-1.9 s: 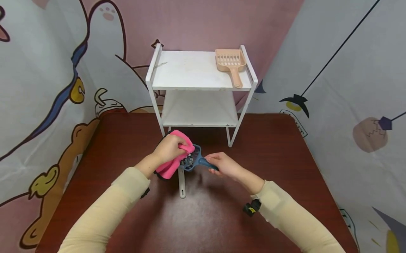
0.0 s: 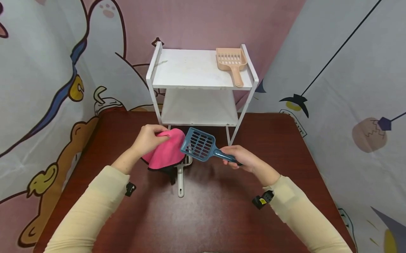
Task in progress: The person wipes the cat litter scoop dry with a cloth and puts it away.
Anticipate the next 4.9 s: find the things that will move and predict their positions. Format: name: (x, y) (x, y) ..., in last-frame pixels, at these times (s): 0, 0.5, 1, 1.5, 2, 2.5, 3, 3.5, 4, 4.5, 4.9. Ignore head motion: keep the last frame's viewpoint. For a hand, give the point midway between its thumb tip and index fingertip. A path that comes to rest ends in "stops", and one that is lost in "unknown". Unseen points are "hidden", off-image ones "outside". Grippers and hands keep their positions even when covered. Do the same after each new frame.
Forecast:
pink cloth: (167, 150) (170, 147) (176, 149) (180, 148) (170, 158) (170, 151) (173, 150) (181, 153) (175, 149) (174, 145) (179, 147)
blue litter scoop: (206, 148) (203, 156) (199, 161) (198, 161) (199, 160) (210, 145) (214, 131) (206, 133) (209, 137) (205, 149) (200, 158)
left hand: (175, 135) (180, 132) (192, 139) (198, 145) (190, 141) (182, 137) (182, 136) (191, 140) (182, 134) (181, 128) (188, 133)
right hand: (223, 152) (220, 159) (218, 162) (216, 160) (218, 160) (228, 151) (230, 142) (223, 145) (227, 149) (226, 154) (221, 159)

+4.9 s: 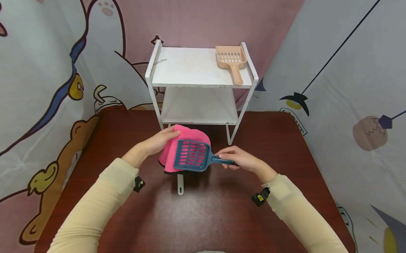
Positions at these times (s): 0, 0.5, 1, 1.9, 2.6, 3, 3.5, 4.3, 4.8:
pink cloth: (179, 145) (180, 148) (176, 149) (186, 151) (174, 149) (164, 140) (157, 138) (149, 138) (148, 138)
blue litter scoop: (200, 157) (203, 157) (213, 154) (206, 163) (217, 153) (215, 148) (207, 124) (198, 73) (198, 70)
left hand: (187, 131) (188, 133) (182, 132) (194, 138) (176, 132) (167, 125) (157, 121) (147, 120) (147, 119)
right hand: (221, 158) (225, 156) (234, 155) (228, 160) (239, 153) (237, 148) (233, 130) (216, 84) (211, 83)

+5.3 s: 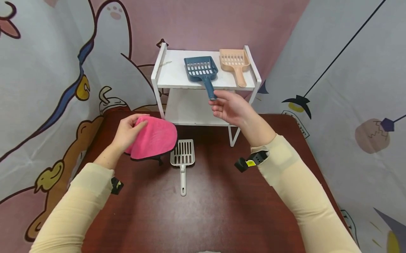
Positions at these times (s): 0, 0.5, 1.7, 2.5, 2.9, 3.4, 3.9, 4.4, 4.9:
blue litter scoop: (202, 72) (201, 69) (207, 62) stops
white litter scoop: (183, 161) (183, 161) (183, 161) (183, 161) (183, 161) (183, 161) (183, 160) (188, 156) (197, 154)
left hand: (153, 118) (151, 119) (151, 119) (145, 120) (144, 121) (143, 122) (144, 122) (144, 122) (149, 124)
right hand: (218, 93) (214, 89) (214, 88) (203, 131) (197, 155) (190, 171) (187, 177) (196, 168) (213, 162)

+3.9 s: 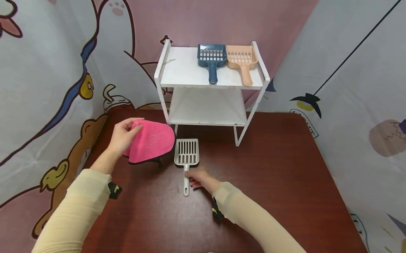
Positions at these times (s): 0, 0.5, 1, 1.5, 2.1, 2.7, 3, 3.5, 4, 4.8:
pink cloth: (150, 141) (149, 141) (153, 142) (162, 146) (187, 157) (186, 160) (181, 166) (168, 155) (177, 150) (180, 155)
white litter scoop: (187, 161) (192, 157) (201, 156) (207, 153) (209, 151) (209, 151) (205, 157) (207, 153) (204, 160) (203, 161)
left hand: (147, 122) (147, 122) (152, 124) (167, 128) (207, 145) (205, 154) (199, 160) (180, 140) (189, 135) (204, 149)
right hand: (191, 177) (200, 169) (218, 163) (227, 158) (222, 157) (222, 158) (221, 162) (228, 159) (224, 163) (220, 163)

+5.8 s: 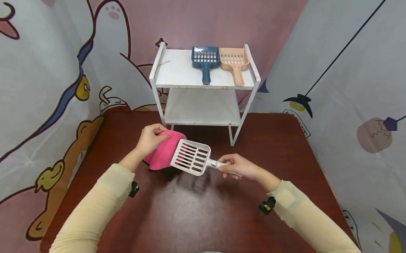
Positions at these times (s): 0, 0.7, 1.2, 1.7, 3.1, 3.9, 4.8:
pink cloth: (164, 150) (170, 156) (170, 150) (175, 159) (168, 148) (179, 152) (187, 150)
white litter scoop: (199, 160) (206, 145) (205, 144) (202, 147) (201, 159) (197, 162) (192, 165)
left hand: (174, 134) (178, 140) (178, 136) (187, 147) (176, 134) (198, 145) (193, 144)
right hand: (222, 168) (225, 159) (222, 158) (218, 163) (221, 163) (214, 164) (218, 167)

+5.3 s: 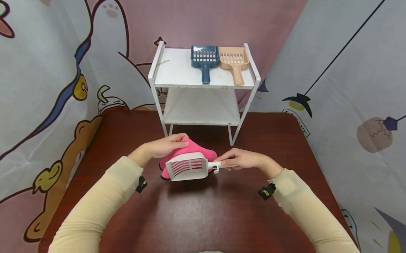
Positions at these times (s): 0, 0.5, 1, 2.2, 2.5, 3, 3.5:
pink cloth: (187, 150) (178, 153) (172, 153) (137, 144) stops
white litter scoop: (195, 166) (201, 163) (210, 154) (179, 81) (173, 70) (173, 65) (174, 64)
left hand: (193, 145) (188, 143) (176, 138) (130, 128) (129, 129) (131, 130) (132, 131)
right hand: (221, 166) (227, 163) (235, 157) (202, 102) (189, 89) (177, 78) (175, 88)

